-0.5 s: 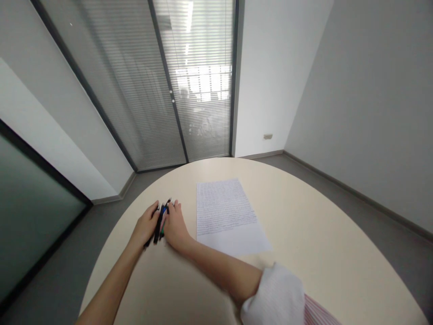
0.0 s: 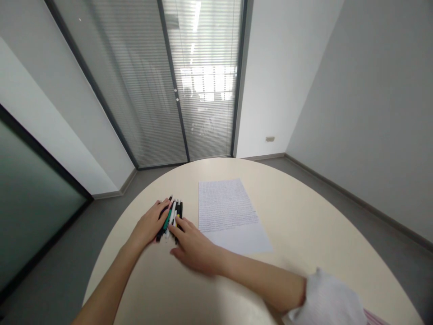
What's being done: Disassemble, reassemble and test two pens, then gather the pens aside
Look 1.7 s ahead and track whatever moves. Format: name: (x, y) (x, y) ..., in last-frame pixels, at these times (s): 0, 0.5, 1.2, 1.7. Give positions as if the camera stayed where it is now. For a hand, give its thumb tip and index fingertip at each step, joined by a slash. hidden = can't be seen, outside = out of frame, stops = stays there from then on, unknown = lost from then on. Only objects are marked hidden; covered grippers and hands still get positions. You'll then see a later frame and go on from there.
left hand: (169, 210)/(172, 202) (173, 212)/(174, 203) (173, 209)/(176, 201) (234, 268)/(250, 255)
right hand: (171, 253)/(168, 226) (178, 239)/(169, 222) (192, 266)/(183, 266) (246, 283)/(229, 277)

